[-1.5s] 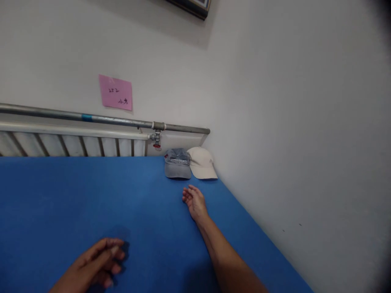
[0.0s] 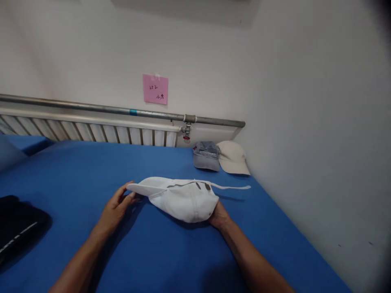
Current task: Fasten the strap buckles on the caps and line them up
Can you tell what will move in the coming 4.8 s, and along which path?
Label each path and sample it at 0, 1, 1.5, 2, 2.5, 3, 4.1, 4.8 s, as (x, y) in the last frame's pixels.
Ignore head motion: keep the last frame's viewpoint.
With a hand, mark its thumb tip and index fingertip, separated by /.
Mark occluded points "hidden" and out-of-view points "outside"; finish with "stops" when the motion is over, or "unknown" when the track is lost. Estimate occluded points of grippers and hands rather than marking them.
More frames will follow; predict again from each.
white cap with small dark polo logo: (180, 199) (143, 217) (157, 221) stops
left hand: (137, 192)/(136, 183) (147, 238)/(145, 234) (152, 230)/(147, 232) (153, 234)/(154, 237) (159, 226)/(156, 233) (155, 229)/(156, 231) (156, 230)/(155, 236) (157, 229)/(156, 237)
right hand: (200, 187)/(195, 190) (173, 246)/(161, 242) (183, 218)/(186, 228) (186, 218)/(183, 208) (194, 208)/(195, 205) (176, 224)/(175, 226) (166, 235)/(168, 236) (162, 235)/(163, 236)

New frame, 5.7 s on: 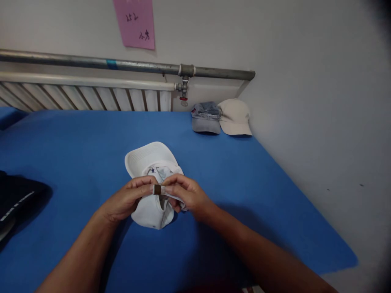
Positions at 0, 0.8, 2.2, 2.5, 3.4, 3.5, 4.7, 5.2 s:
left hand: (158, 186)/(155, 193) (160, 194)/(157, 200) (160, 198)/(160, 199) (155, 182)/(157, 200) (163, 200)/(156, 206) (163, 199)/(156, 206) (150, 207)/(161, 199) (155, 206)/(158, 211)
right hand: (165, 189)/(166, 189) (169, 201)/(167, 189) (169, 198)/(169, 191) (161, 204)/(163, 198) (164, 201)/(165, 205) (165, 200)/(166, 205) (163, 205)/(158, 202) (166, 209)/(162, 212)

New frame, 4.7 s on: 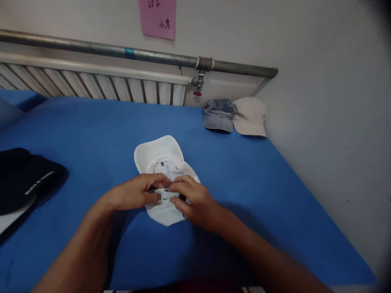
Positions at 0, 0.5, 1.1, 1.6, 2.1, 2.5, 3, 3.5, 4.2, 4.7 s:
white cap with small dark polo logo: (165, 179) (167, 179) (166, 180) (165, 180) (163, 179) (164, 179) (163, 180) (165, 180) (169, 181) (171, 185)
left hand: (161, 198)/(172, 191) (166, 197)/(168, 202) (169, 186)/(176, 175) (173, 189)/(173, 175) (173, 188)/(173, 176) (174, 188)/(173, 177) (175, 187)/(174, 178) (172, 183)/(170, 176) (174, 186)/(175, 185) (174, 196)/(173, 196)
right hand: (174, 198)/(169, 194) (178, 201)/(175, 204) (177, 195)/(178, 196) (181, 188)/(182, 194) (176, 193)/(173, 198) (175, 190)/(174, 193) (174, 190)/(174, 199) (176, 191)/(175, 186) (184, 191)/(182, 189) (189, 193)/(191, 184)

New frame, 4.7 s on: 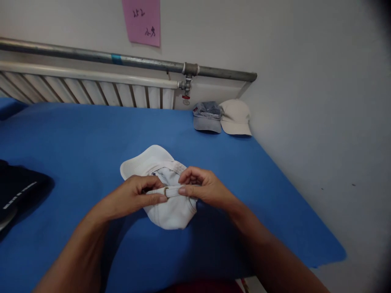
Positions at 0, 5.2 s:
white cap with small dark polo logo: (162, 186) (133, 201)
right hand: (179, 192)/(181, 184) (166, 186)/(169, 189)

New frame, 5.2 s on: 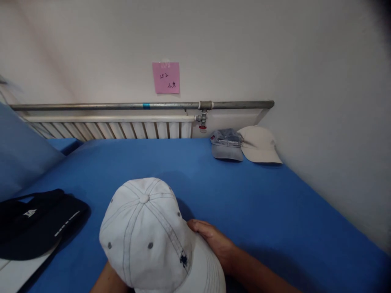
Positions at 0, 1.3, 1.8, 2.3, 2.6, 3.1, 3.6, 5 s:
white cap with small dark polo logo: (156, 244) (153, 208) (195, 140) (200, 145) stops
dark navy cap with white lettering: (38, 222) (38, 222) (38, 222) (38, 222) (38, 222) (38, 222) (38, 222) (194, 212)
right hand: (188, 227)/(191, 231) (206, 220)/(194, 215) (207, 159)/(208, 160) (209, 162)/(214, 161) (196, 183)/(197, 178) (192, 167)/(195, 161) (184, 175)/(185, 170) (208, 194)/(208, 188)

